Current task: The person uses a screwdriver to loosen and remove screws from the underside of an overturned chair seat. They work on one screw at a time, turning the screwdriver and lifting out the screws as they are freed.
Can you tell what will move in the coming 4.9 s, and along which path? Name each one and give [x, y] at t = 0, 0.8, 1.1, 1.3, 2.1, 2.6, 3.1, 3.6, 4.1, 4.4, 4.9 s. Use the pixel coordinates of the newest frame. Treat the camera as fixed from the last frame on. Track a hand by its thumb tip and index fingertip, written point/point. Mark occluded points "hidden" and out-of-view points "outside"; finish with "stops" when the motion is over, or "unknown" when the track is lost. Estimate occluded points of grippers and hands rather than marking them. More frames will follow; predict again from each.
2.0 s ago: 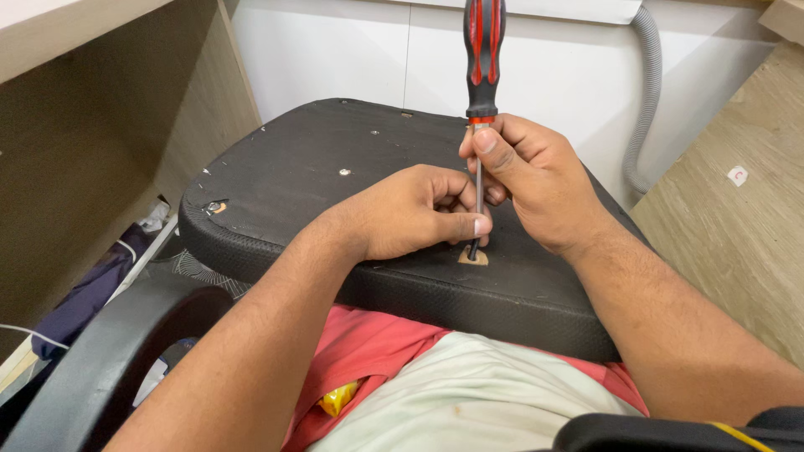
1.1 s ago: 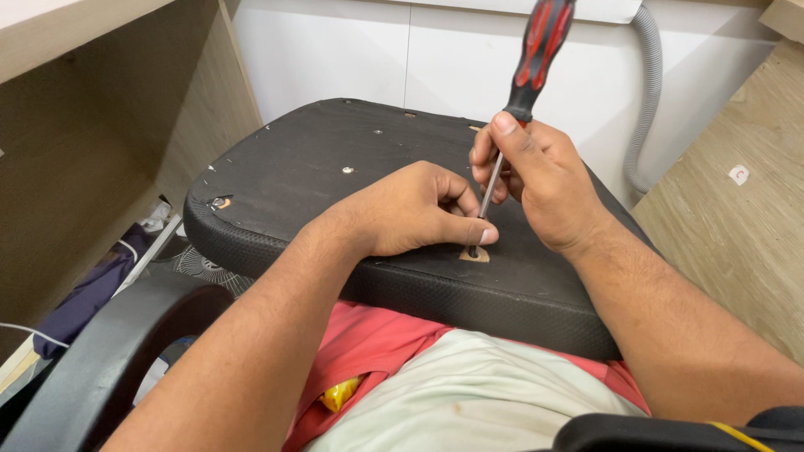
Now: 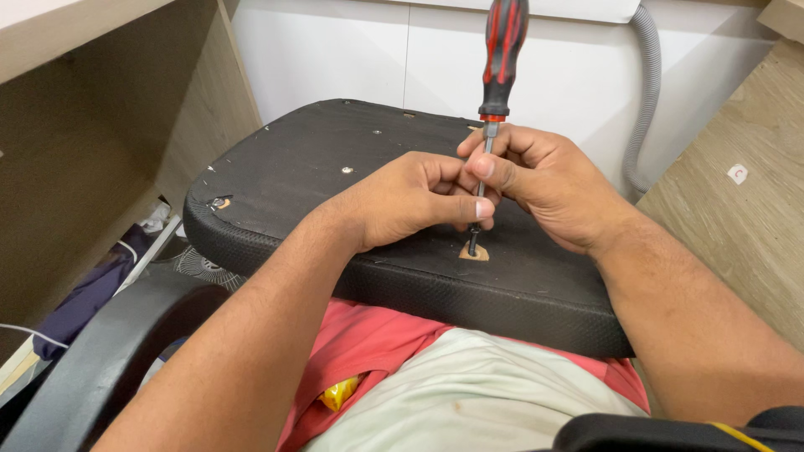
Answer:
red and black screwdriver: [494, 113] [492, 116] [481, 119] [479, 120] [473, 116] [487, 114] [482, 121] [472, 123] [488, 122] stops
left hand: [485, 207]/[482, 208] [486, 198]/[493, 202] [484, 208]/[486, 204] [485, 206]/[492, 206] [482, 201]/[493, 209] [475, 194]/[485, 207] [461, 203]/[476, 213] [462, 199]/[480, 212] [464, 208]/[478, 215] [487, 208]/[487, 212] [486, 202]/[479, 212]
right hand: [482, 155]/[464, 159] [480, 157]/[456, 173] [467, 163]/[464, 176] [474, 172]/[442, 174] [471, 164]/[469, 185] [478, 154]/[442, 161] [468, 167]/[449, 166] [463, 170]/[440, 169] [464, 175]/[444, 171] [474, 159]/[444, 174] [478, 157]/[446, 171]

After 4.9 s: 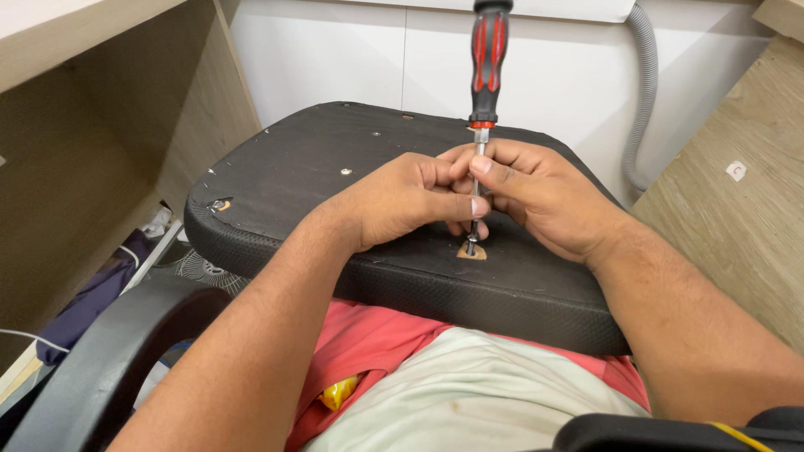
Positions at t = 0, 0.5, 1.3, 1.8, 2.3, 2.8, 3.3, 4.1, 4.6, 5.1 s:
red and black screwdriver: [482, 121] [487, 122] [491, 125] [491, 125] [482, 126] [471, 126] [471, 130] [481, 130] [473, 127] [506, 113]
left hand: [484, 205]/[478, 215] [484, 204]/[473, 218] [486, 204]/[479, 215] [475, 189]/[484, 210] [472, 197]/[476, 217] [473, 199]/[478, 215] [472, 203]/[481, 218] [474, 201]/[482, 218] [480, 206]/[485, 211] [481, 239]/[482, 218]
right hand: [475, 160]/[445, 174] [484, 157]/[449, 166] [480, 158]/[453, 170] [478, 158]/[439, 173] [473, 164]/[439, 181] [469, 169]/[435, 181] [466, 174]/[439, 188] [471, 167]/[443, 181] [467, 173]/[461, 180] [488, 147]/[476, 161]

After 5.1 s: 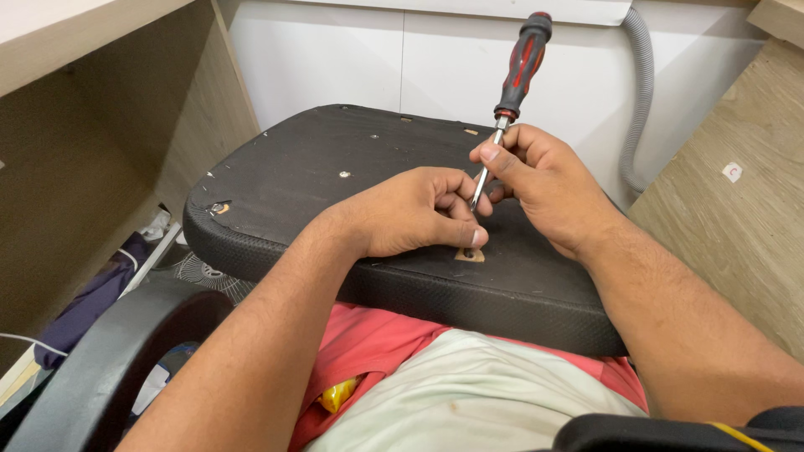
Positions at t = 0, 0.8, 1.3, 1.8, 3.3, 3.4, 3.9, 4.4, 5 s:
red and black screwdriver: [506, 112] [495, 125] [497, 119] [493, 120] [505, 147] [516, 148] [509, 129] [496, 126] [516, 127]
left hand: [482, 238]/[483, 217] [479, 247]/[489, 223] [479, 243]/[489, 221] [476, 241]/[487, 223] [468, 194]/[480, 214] [471, 195]/[481, 210] [485, 233]/[473, 234] [487, 234]/[478, 235] [484, 237]/[485, 227]
right hand: [488, 146]/[477, 160] [477, 168]/[467, 177] [479, 162]/[468, 171] [474, 164]/[467, 173] [468, 179]/[455, 185] [472, 165]/[475, 198] [485, 148]/[482, 202] [490, 157]/[457, 187] [483, 164]/[464, 179]

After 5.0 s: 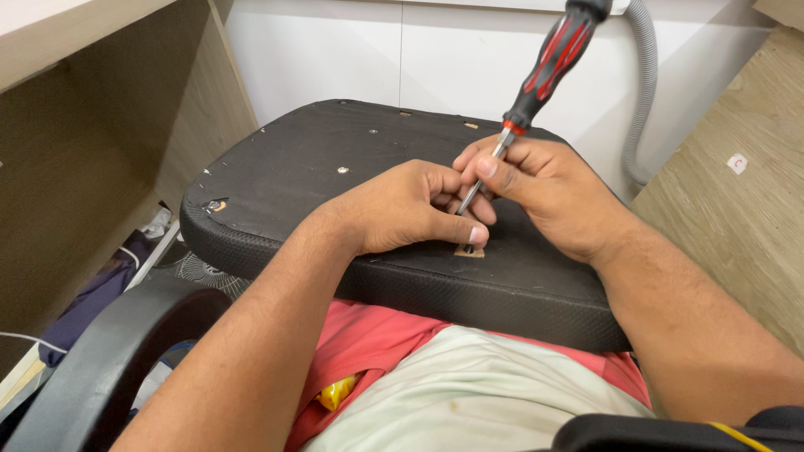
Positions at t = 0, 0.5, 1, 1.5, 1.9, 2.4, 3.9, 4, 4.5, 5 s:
red and black screwdriver: [516, 122] [498, 126] [504, 119] [506, 112] [506, 115] [497, 119] [494, 124] stops
left hand: [484, 234]/[485, 223] [484, 237]/[475, 231] [485, 235]/[479, 229] [485, 237]/[478, 232] [487, 237]/[480, 235] [485, 235]/[473, 236] [482, 240]/[475, 235] [479, 240]/[473, 235] [482, 242]/[465, 244] [481, 230]/[473, 238]
right hand: [483, 160]/[464, 174] [477, 163]/[460, 190] [485, 153]/[467, 182] [488, 148]/[474, 180] [484, 148]/[475, 183] [477, 156]/[471, 188] [484, 159]/[464, 181] [483, 161]/[463, 181] [477, 167]/[463, 182] [484, 164]/[457, 175]

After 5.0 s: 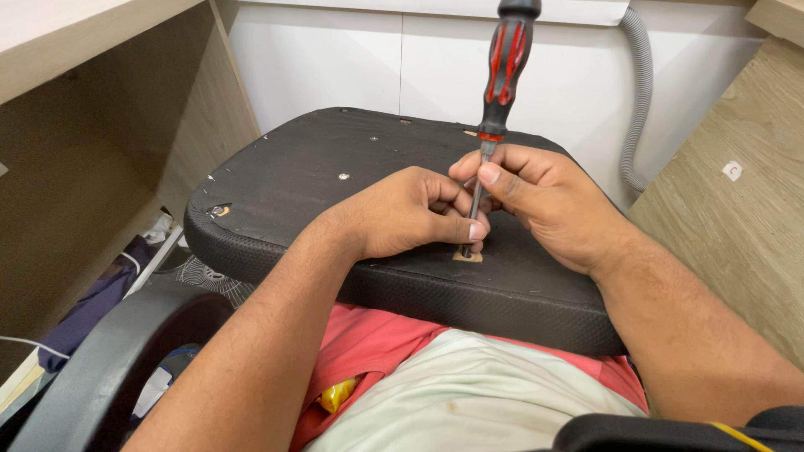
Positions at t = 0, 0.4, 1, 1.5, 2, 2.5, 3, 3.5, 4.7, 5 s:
left hand: [482, 234]/[474, 242] [478, 212]/[481, 229] [475, 209]/[477, 227] [474, 218]/[478, 235] [475, 219]/[480, 233] [475, 218]/[479, 233] [482, 227]/[475, 240] stops
right hand: [485, 169]/[458, 179] [483, 174]/[459, 176] [476, 171]/[459, 181] [478, 174]/[467, 184] [482, 174]/[463, 184] [474, 176]/[459, 181] [471, 175]/[461, 187] [471, 183]/[465, 179] [474, 175]/[462, 187] [474, 172]/[465, 185]

